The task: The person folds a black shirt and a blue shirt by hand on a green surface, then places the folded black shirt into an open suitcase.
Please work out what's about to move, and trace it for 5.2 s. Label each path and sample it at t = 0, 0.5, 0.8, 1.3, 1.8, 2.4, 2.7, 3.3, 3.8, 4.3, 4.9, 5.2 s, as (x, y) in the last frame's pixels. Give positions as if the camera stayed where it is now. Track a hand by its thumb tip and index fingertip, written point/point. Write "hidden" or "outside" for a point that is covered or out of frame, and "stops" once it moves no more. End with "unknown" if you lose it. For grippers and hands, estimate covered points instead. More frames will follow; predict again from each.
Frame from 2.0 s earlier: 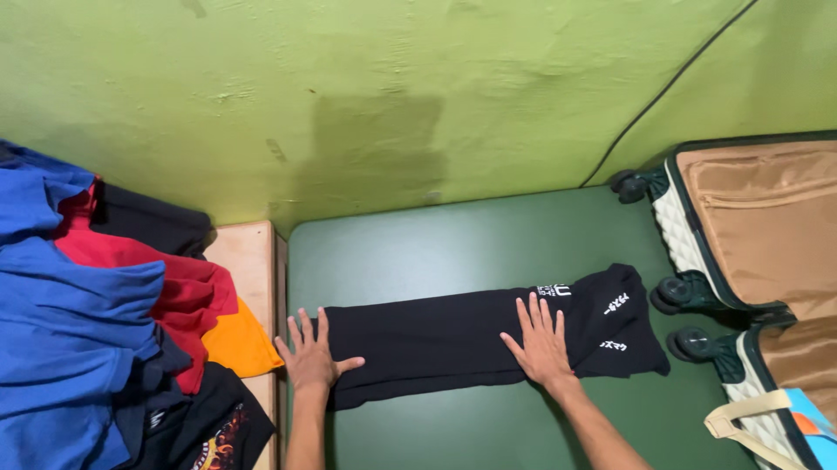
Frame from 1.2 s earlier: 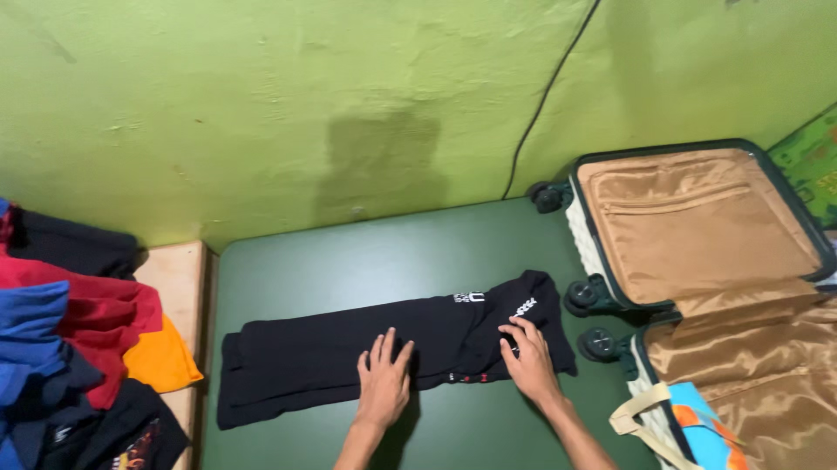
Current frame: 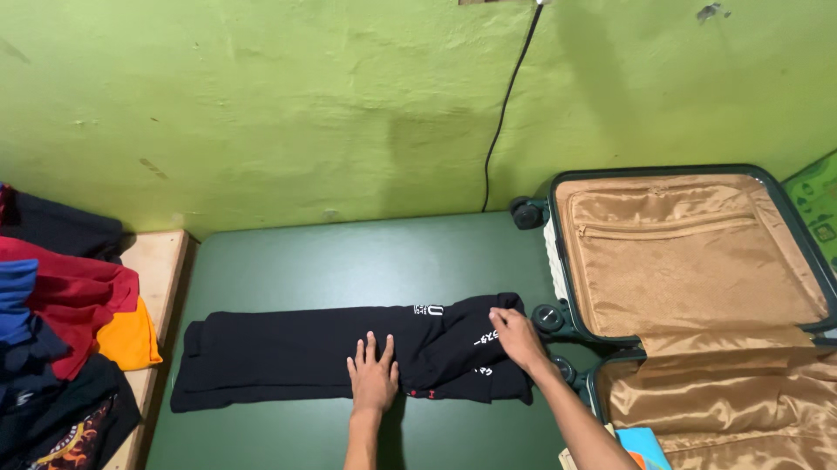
black shirt with white lettering: (353, 352) (350, 351) (350, 351) (350, 351) (347, 349) (345, 350) (350, 349) (351, 351) (356, 317) (362, 319) (343, 323) (341, 321)
left hand: (395, 365)/(390, 337) (394, 364)/(388, 335) (396, 364)/(388, 333) (395, 355)/(395, 316) (397, 352)/(389, 309) (373, 328)/(368, 304) (315, 333)/(304, 307) (263, 327)/(254, 318) (287, 298)/(272, 285) (327, 315)/(286, 298) (301, 316)/(264, 299) (336, 312)/(321, 291)
right hand: (493, 313)/(492, 307) (523, 343)/(527, 344) (521, 341)/(525, 341) (510, 313)/(520, 295) (521, 314)/(522, 308) (474, 316)/(473, 292) (492, 308)/(496, 303) (479, 306)/(483, 300) (463, 277)/(471, 263) (431, 296)/(448, 267) (469, 303)/(485, 275) (468, 308)/(483, 287)

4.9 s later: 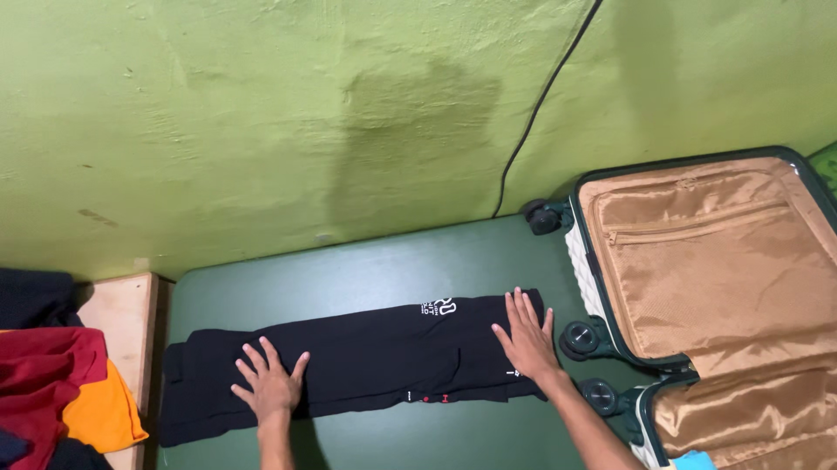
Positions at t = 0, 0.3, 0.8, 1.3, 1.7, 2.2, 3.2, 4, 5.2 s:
left hand: (306, 355)/(262, 340) (347, 350)/(327, 328) (452, 388)/(444, 358) (448, 389)/(444, 369) (435, 363)/(434, 350) (444, 348)/(434, 339) (431, 339)/(420, 316) (454, 377)/(431, 344) (424, 405)/(396, 370)
right hand: (495, 326)/(510, 293) (495, 334)/(509, 308) (509, 375)/(515, 353) (514, 361)/(522, 349) (510, 345)/(534, 309) (515, 329)/(520, 306) (510, 314)/(510, 287) (551, 366)/(552, 352) (495, 401)/(498, 350)

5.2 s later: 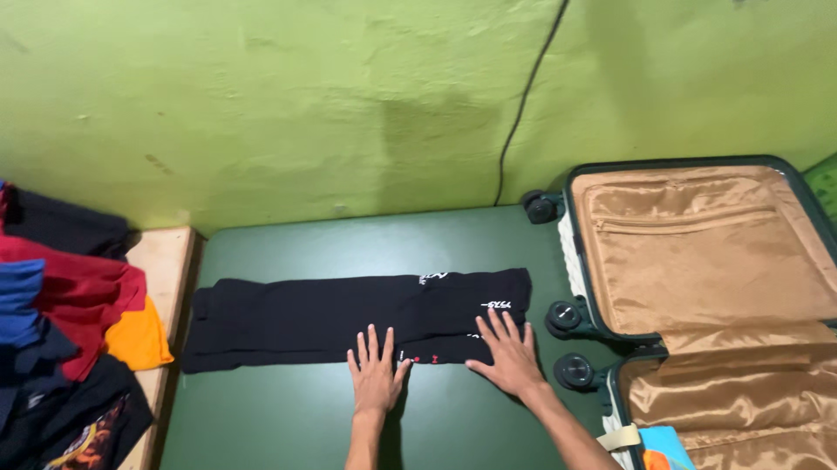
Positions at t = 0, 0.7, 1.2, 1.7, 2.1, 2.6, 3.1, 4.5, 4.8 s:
black shirt with white lettering: (358, 320) (368, 316) (373, 321) (364, 324) (362, 321) (362, 322) (367, 320) (379, 322) (404, 320)
left hand: (409, 361)/(387, 328) (281, 378)/(270, 348) (232, 381)/(229, 352) (231, 363)/(225, 356) (249, 335)/(263, 302) (235, 329)/(208, 309) (229, 332)/(216, 326) (237, 342)/(229, 332) (271, 339)/(266, 334)
right hand: (473, 360)/(479, 315) (443, 356)/(426, 323) (456, 366)/(447, 326) (347, 357)/(344, 336) (292, 353)/(300, 318) (282, 345)/(292, 316) (275, 341)/(287, 314) (305, 324)/(326, 308) (331, 321)/(353, 307)

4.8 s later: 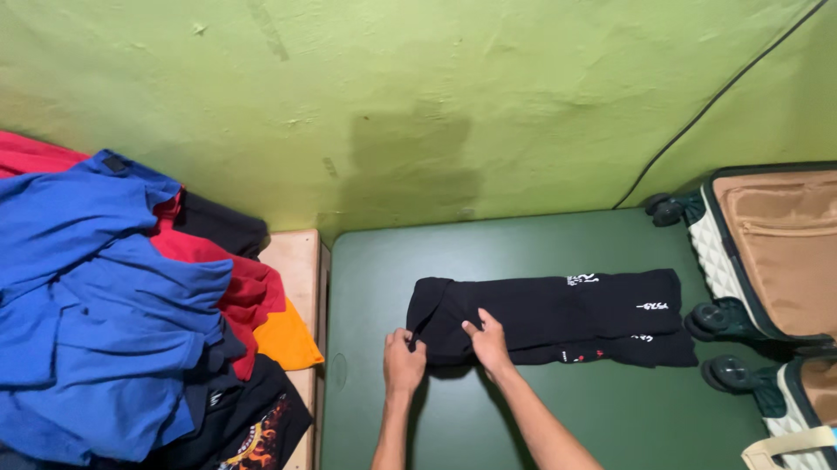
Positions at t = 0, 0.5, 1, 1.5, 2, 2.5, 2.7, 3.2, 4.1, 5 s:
left hand: (420, 339)/(410, 334) (478, 377)/(478, 354) (436, 384)/(438, 366) (426, 374)/(428, 367) (435, 360)/(439, 344) (434, 344)/(434, 341) (430, 341)/(427, 336) (421, 368)/(429, 347) (436, 340)/(437, 288) (446, 342)/(433, 290)
right hand: (464, 322)/(479, 308) (492, 320)/(497, 308) (462, 372)/(475, 358) (480, 348)/(486, 348) (478, 343)/(484, 339) (468, 349)/(473, 347) (471, 346)/(481, 345) (472, 366)/(464, 348) (474, 328)/(481, 313) (461, 341)/(466, 309)

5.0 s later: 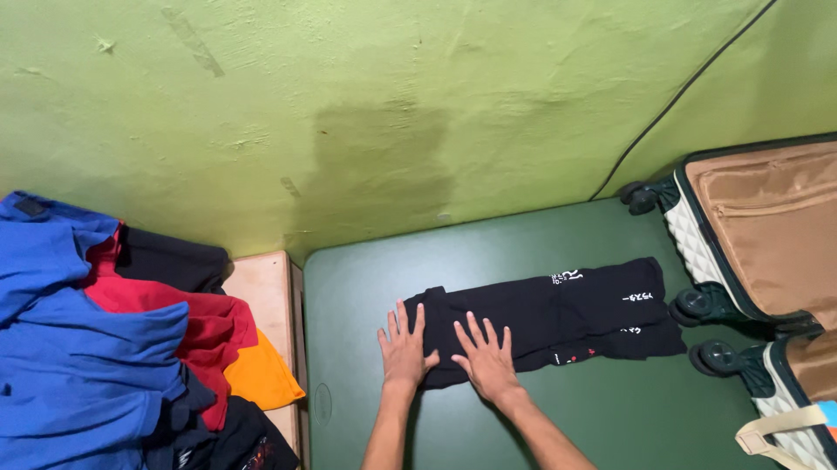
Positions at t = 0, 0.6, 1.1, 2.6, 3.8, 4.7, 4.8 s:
black shirt with white lettering: (543, 321) (541, 325) (541, 325) (567, 321) (541, 328) stops
left hand: (437, 357)/(419, 304) (427, 371)/(420, 356) (426, 366)/(409, 354) (508, 354)/(502, 339) (474, 355)/(471, 319) (464, 352)/(452, 321) (464, 359)/(451, 325)
right hand: (452, 357)/(454, 322) (469, 385)/(465, 362) (469, 397)/(472, 364) (525, 328)/(522, 322) (491, 348)/(500, 309) (508, 354)/(510, 325) (508, 357)/(509, 328)

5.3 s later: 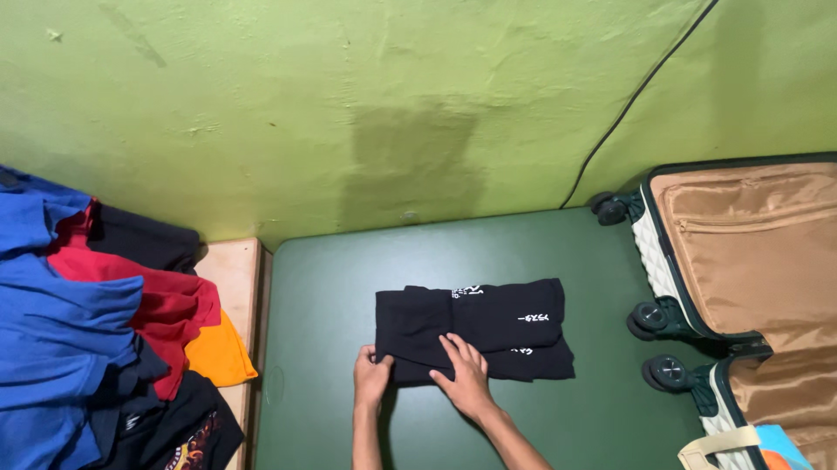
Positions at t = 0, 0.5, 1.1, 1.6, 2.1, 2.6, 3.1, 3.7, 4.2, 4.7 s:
black shirt with white lettering: (471, 333) (484, 328) (488, 322) (493, 324) (499, 328) (518, 326) (518, 334) (498, 332) (494, 327) (494, 326)
left hand: (389, 357)/(384, 350) (440, 345)/(421, 335) (453, 350)/(452, 338) (440, 370)/(438, 355) (455, 356)/(454, 328) (511, 388)/(512, 377) (495, 381)/(493, 344) (486, 377)/(475, 343) (484, 388)/(483, 360) (484, 376)/(485, 353)
right hand: (433, 376)/(443, 338) (468, 327)/(464, 318) (492, 326)/(498, 304) (508, 326)/(519, 306) (523, 335)/(536, 315) (511, 353)/(527, 320) (516, 403)/(527, 338) (516, 389)/(516, 341) (520, 381)/(516, 352) (514, 381)/(515, 350)

